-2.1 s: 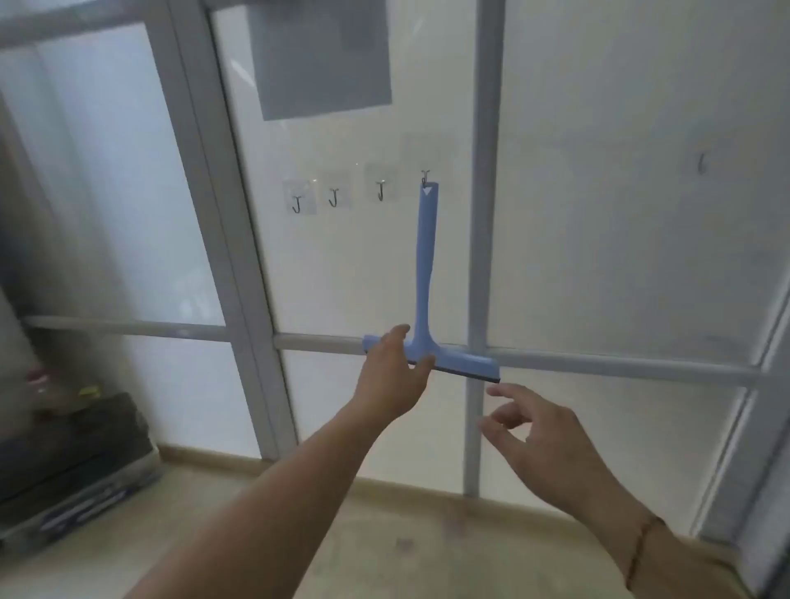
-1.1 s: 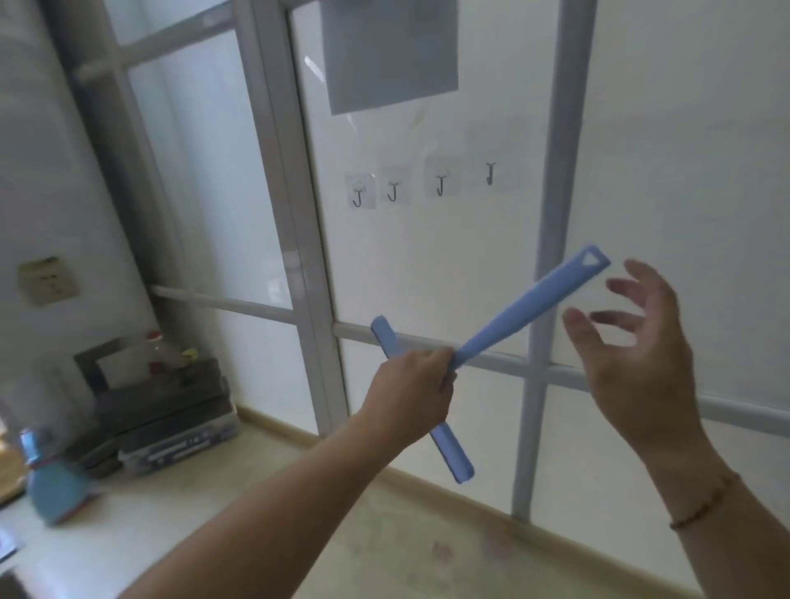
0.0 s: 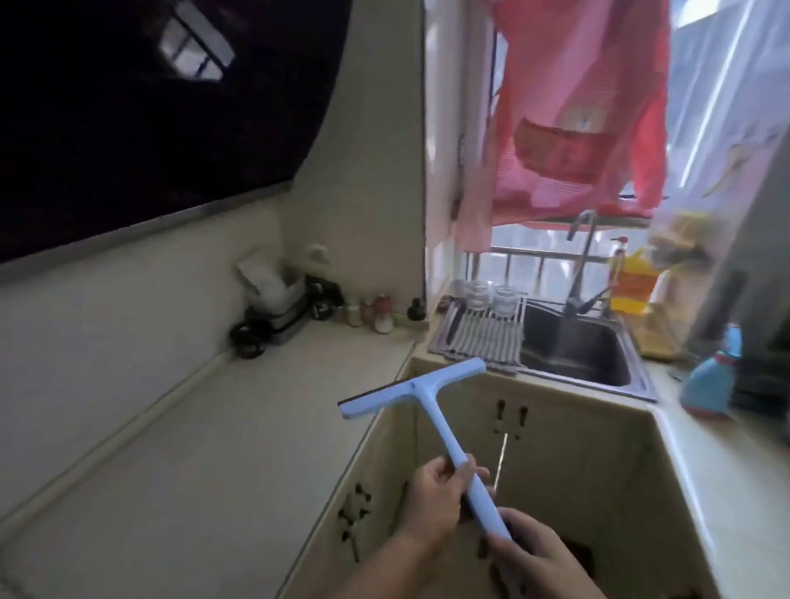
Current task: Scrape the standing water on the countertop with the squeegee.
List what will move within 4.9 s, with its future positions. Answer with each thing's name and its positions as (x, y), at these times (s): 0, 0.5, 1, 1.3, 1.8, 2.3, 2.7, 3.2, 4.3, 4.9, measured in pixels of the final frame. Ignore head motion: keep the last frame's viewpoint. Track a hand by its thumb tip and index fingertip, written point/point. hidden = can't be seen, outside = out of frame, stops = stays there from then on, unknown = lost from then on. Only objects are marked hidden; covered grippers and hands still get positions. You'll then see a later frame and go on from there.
light blue squeegee: (444, 430) (171, 489) (100, 476) (88, 475) (103, 496) (148, 532) (201, 551) (242, 567) (186, 417) (186, 410)
left hand: (473, 466)/(478, 473) (201, 503)/(213, 504) (122, 484)/(133, 483) (99, 484)/(117, 484) (119, 506)/(132, 503) (173, 540)/(185, 536) (226, 556)/(240, 552) (260, 571)/(277, 567) (203, 424)/(208, 419) (200, 414)/(206, 417)
right hand: (479, 539)/(474, 530) (212, 544)/(215, 566) (130, 499)/(136, 516) (115, 505)/(119, 515) (137, 524)/(138, 543) (192, 564)/(195, 584) (255, 582)/outside (299, 597)/outside (231, 435)/(241, 452) (225, 427)/(230, 441)

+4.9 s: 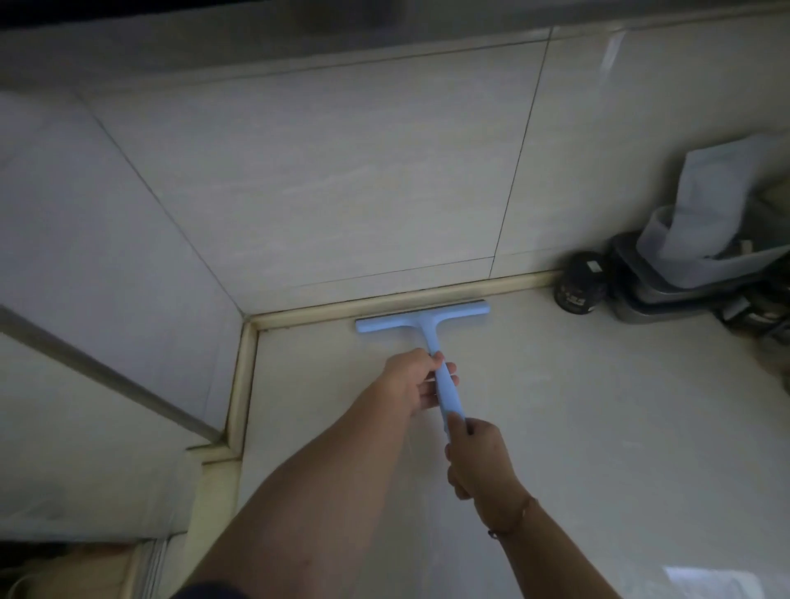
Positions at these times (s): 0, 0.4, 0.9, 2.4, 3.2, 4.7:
light blue squeegee: (433, 345) (454, 417) (487, 551) (527, 472) (519, 337) outside
left hand: (444, 358)/(448, 365) (465, 434)/(467, 438) (499, 567)/(503, 570) (535, 489)/(544, 492) (525, 351)/(529, 358) outside
right hand: (453, 414)/(445, 442) (482, 511)/(477, 549) outside (575, 594)/outside (544, 404)/(543, 433) outside

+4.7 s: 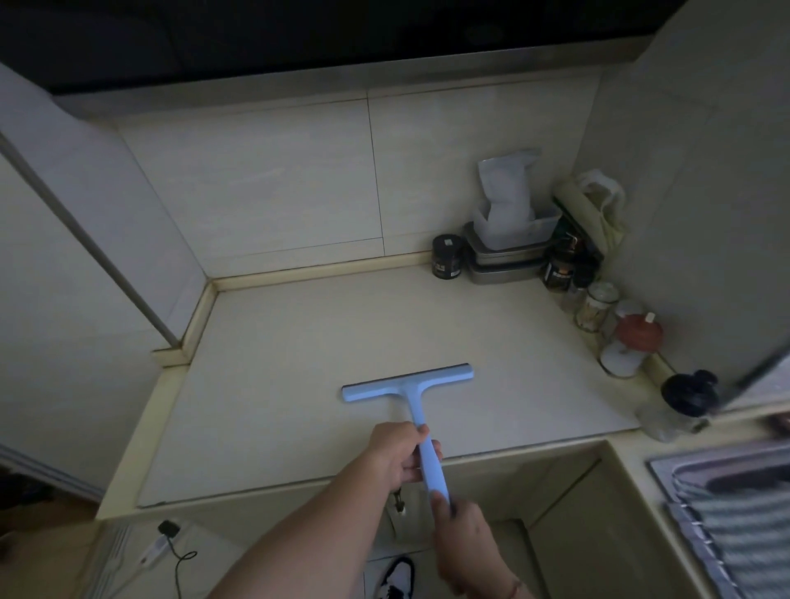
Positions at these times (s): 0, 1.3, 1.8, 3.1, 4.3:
light blue squeegee: (417, 414) (481, 292) (500, 335) (528, 341) (549, 358)
left hand: (427, 430)/(431, 438) (490, 304)/(492, 309) (509, 349)/(515, 356) (538, 358)/(545, 366) (562, 374)/(568, 381)
right hand: (434, 489)/(431, 511) (504, 327)/(496, 351) (527, 388)/(526, 423) (559, 413)/(566, 432) (589, 423)/(602, 463)

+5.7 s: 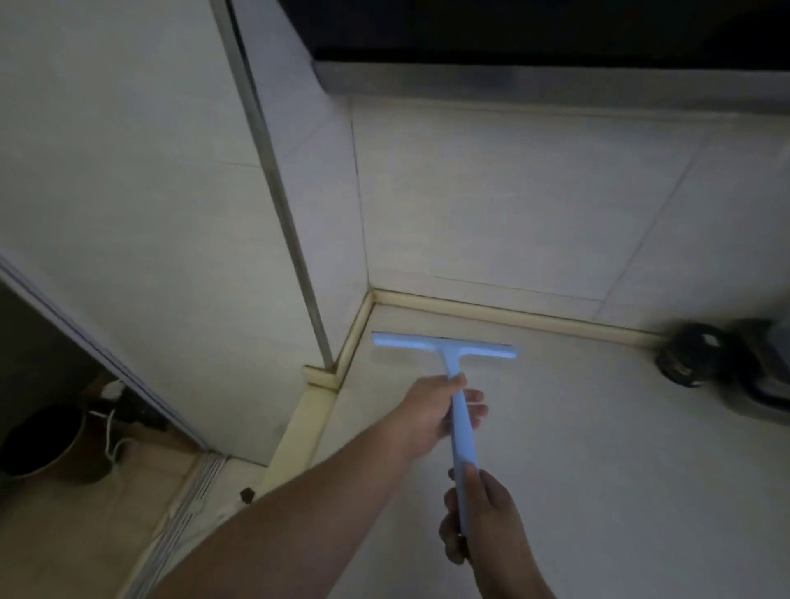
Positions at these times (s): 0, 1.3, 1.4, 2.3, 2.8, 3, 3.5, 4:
light blue squeegee: (454, 373) (420, 352) (417, 360) (374, 559) outside outside (502, 445) (543, 356)
left hand: (465, 380)/(472, 389) (429, 334)/(431, 337) (426, 343)/(429, 346) (392, 515)/(392, 527) (383, 550)/(386, 558) (381, 562)/(385, 566) (510, 412)/(515, 427) (542, 341)/(547, 349)
right hand: (469, 466)/(450, 488) (409, 387)/(400, 408) (406, 402)/(397, 425) outside outside outside (496, 529)/(480, 559) (553, 396)/(539, 411)

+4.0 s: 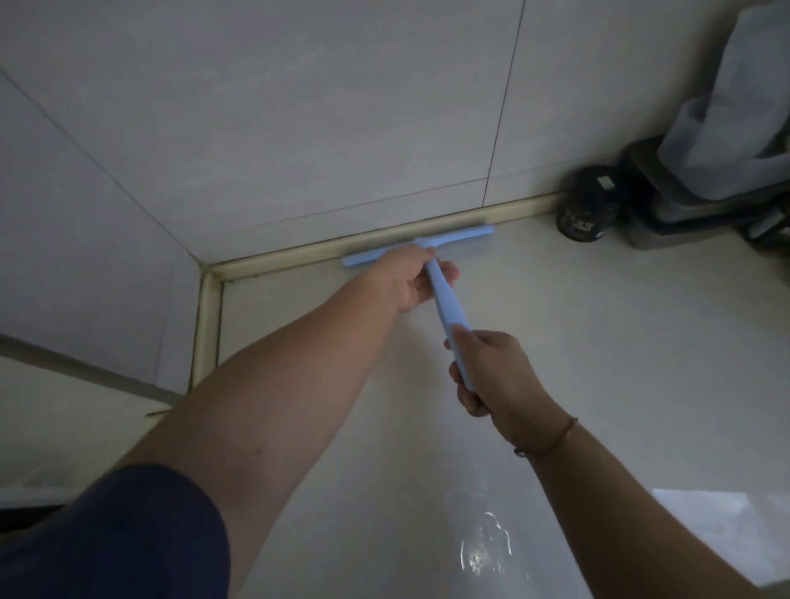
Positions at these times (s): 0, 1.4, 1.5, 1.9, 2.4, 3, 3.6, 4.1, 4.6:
light blue squeegee: (437, 278) outside outside (563, 443) (529, 263) (567, 359) (690, 569) (736, 583) (735, 315)
left hand: (433, 256)/(440, 265) (514, 585)/outside (510, 581)/outside (545, 398)/(563, 415) (518, 243)/(528, 253) (550, 326)/(565, 340) (664, 512)/(684, 541) (695, 518)/(710, 541) (716, 294)/(721, 308)
right hand: (460, 326)/(450, 350) outside outside (614, 568)/outside (566, 314)/(558, 346) (606, 432)/(594, 465) outside outside outside/(784, 422)

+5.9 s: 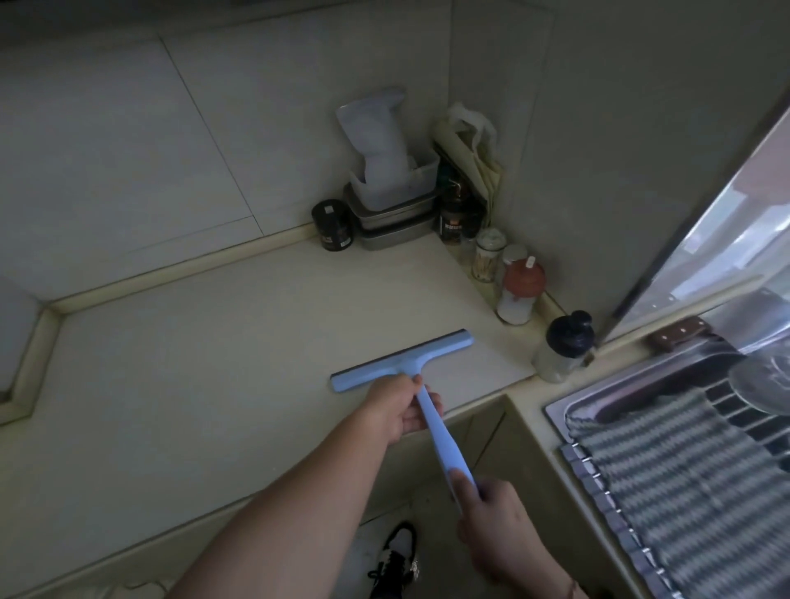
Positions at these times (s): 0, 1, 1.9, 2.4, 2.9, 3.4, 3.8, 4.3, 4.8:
light blue squeegee: (425, 399) (406, 271) (470, 388) (307, 361) (51, 352) (79, 318) (86, 341) (57, 473) (31, 539)
left hand: (422, 379)/(431, 392) (403, 262)/(409, 268) (464, 370)/(471, 382) (329, 387)/(349, 400) (74, 334)/(75, 335) (101, 300)/(100, 309) (105, 320)/(112, 324) (89, 436)/(88, 450) (57, 486)/(60, 507)
right hand: (452, 466)/(460, 515) (434, 298)/(431, 327) (509, 455)/(519, 502) (331, 440)/(318, 454) (48, 404)/(53, 432) (63, 358)/(69, 379) (69, 382)/(76, 407) (21, 568)/outside outside

